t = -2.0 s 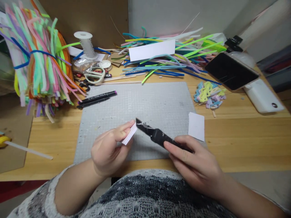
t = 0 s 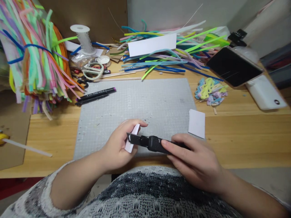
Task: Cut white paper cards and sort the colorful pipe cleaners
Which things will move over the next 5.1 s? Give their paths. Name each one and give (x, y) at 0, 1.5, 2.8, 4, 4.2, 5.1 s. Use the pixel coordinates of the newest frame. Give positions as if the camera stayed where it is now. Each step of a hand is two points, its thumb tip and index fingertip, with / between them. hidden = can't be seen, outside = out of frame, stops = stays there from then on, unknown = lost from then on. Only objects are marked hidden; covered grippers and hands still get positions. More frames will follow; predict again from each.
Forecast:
black utility knife: (157, 145) (163, 140) (177, 126) (153, 127) (157, 125) (158, 127)
small white paper card stack: (132, 138) (132, 146) (135, 137) (143, 154) (143, 154) (133, 137)
left hand: (136, 142)/(146, 127) (137, 146)/(142, 139) (138, 142)/(141, 126) (153, 158)/(157, 153) (153, 159)/(157, 150) (139, 123)/(139, 125)
right hand: (173, 153)/(161, 143) (176, 150)/(167, 140) (180, 137)/(175, 121) (147, 138)/(142, 124) (150, 133)/(147, 123) (152, 134)/(149, 122)

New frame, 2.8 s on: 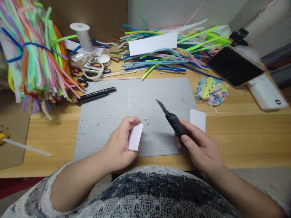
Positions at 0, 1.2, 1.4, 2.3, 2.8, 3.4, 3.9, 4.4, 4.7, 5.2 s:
black utility knife: (177, 126) (153, 127) (158, 125) (158, 127) (171, 116) (163, 141) (159, 139) (161, 139) (165, 135) (177, 132)
small white paper card stack: (135, 137) (143, 154) (144, 154) (134, 137) (136, 132) (139, 135) (139, 134) (139, 135) (139, 135) (144, 139)
left hand: (138, 142)/(141, 126) (154, 158)/(157, 154) (154, 160)/(158, 150) (139, 123)/(139, 125) (140, 137)/(140, 123) (143, 143)/(140, 132) (142, 144)/(142, 132) (141, 145)/(141, 133) (142, 144)/(141, 133) (144, 148)/(146, 138)
right hand: (181, 137)/(175, 121) (147, 139)/(142, 124) (150, 133)/(147, 122) (152, 134)/(150, 122) (164, 118)/(164, 111) (170, 149)/(157, 133) (167, 148)/(154, 134) (169, 148)/(157, 132) (169, 142)/(163, 131) (177, 137)/(173, 136)

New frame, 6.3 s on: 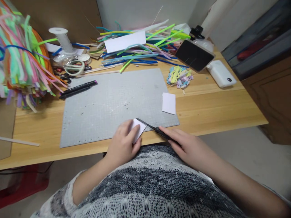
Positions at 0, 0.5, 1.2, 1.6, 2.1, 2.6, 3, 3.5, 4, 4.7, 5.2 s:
black utility knife: (161, 133) (160, 132) (153, 129) (151, 126) (150, 127) (149, 126) (149, 127) (148, 126) (149, 128) (153, 120) (151, 118)
small white paper card stack: (137, 130) (133, 126) (123, 127) (123, 126) (123, 125) (123, 126) (122, 126) (123, 126) (122, 124) (142, 134) (127, 122)
left hand: (138, 138)/(139, 127) (131, 132)/(138, 125) (125, 128)/(125, 126) (124, 128)/(126, 126) (124, 128)/(125, 126) (124, 128)/(125, 126) (124, 127)/(125, 126) (124, 127)/(125, 126) (124, 126)/(124, 125) (140, 127)/(141, 126) (128, 126)/(129, 122)
right hand: (172, 141)/(158, 128) (168, 140)/(158, 126) (163, 138)/(152, 125) (163, 136)/(149, 123) (164, 138)/(148, 124) (165, 138)/(149, 125) (165, 138)/(148, 125) (163, 136)/(147, 125) (150, 132)/(142, 123) (142, 127)/(142, 122) (150, 121)/(143, 110)

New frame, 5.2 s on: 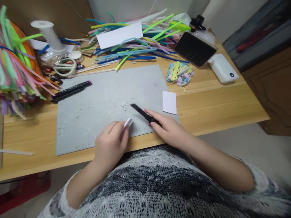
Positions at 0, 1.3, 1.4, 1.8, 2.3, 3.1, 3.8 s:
black utility knife: (152, 120) (144, 128) (143, 128) (144, 129) (148, 127) (146, 129) (144, 129)
left hand: (127, 129)/(129, 125) (127, 127)/(124, 133) stops
right hand: (150, 123)/(142, 112) (147, 134)/(134, 122) (147, 134)/(134, 122) (147, 135)/(136, 122) (149, 130)/(137, 118) (149, 134)/(135, 120) (148, 135)/(135, 122)

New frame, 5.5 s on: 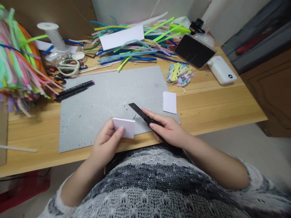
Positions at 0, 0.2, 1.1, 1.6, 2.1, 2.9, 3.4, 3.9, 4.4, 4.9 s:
black utility knife: (150, 121) (147, 127) (147, 123) (146, 123) (144, 124) stops
small white paper card stack: (124, 128) (129, 137) (125, 118) (126, 116) stops
left hand: (123, 128)/(126, 125) (127, 131)/(129, 126) (126, 120)/(122, 124) stops
right hand: (152, 125)/(140, 110) (152, 134)/(138, 117) (148, 126)/(137, 113) (147, 126)/(134, 114) (146, 128)/(133, 115) (146, 129)/(134, 115) stops

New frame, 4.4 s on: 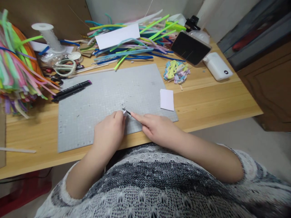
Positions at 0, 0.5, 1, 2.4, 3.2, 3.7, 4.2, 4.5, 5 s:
black utility knife: (141, 122) (142, 123) (142, 123) (140, 122) (139, 122) (138, 122) (139, 123) (140, 124) (148, 118)
small white paper card stack: (124, 114) (124, 114) (125, 114) (124, 113) (125, 114) (125, 114) (125, 113) (124, 113) (118, 121)
left hand: (125, 118)/(122, 122) (125, 118)/(121, 122) (125, 118)/(121, 122) (125, 118)/(122, 122) (125, 118)/(122, 122) (125, 118)/(122, 121) (125, 118)/(121, 121) (125, 117)/(121, 121) (116, 119)/(116, 124)
right hand: (143, 126)/(131, 114) (143, 128)/(132, 115) (144, 128)/(132, 114) (142, 128)/(131, 114) (141, 126)/(130, 113) (140, 127)/(130, 114) (141, 129)/(131, 115) (144, 131)/(134, 117) (149, 122)/(138, 110)

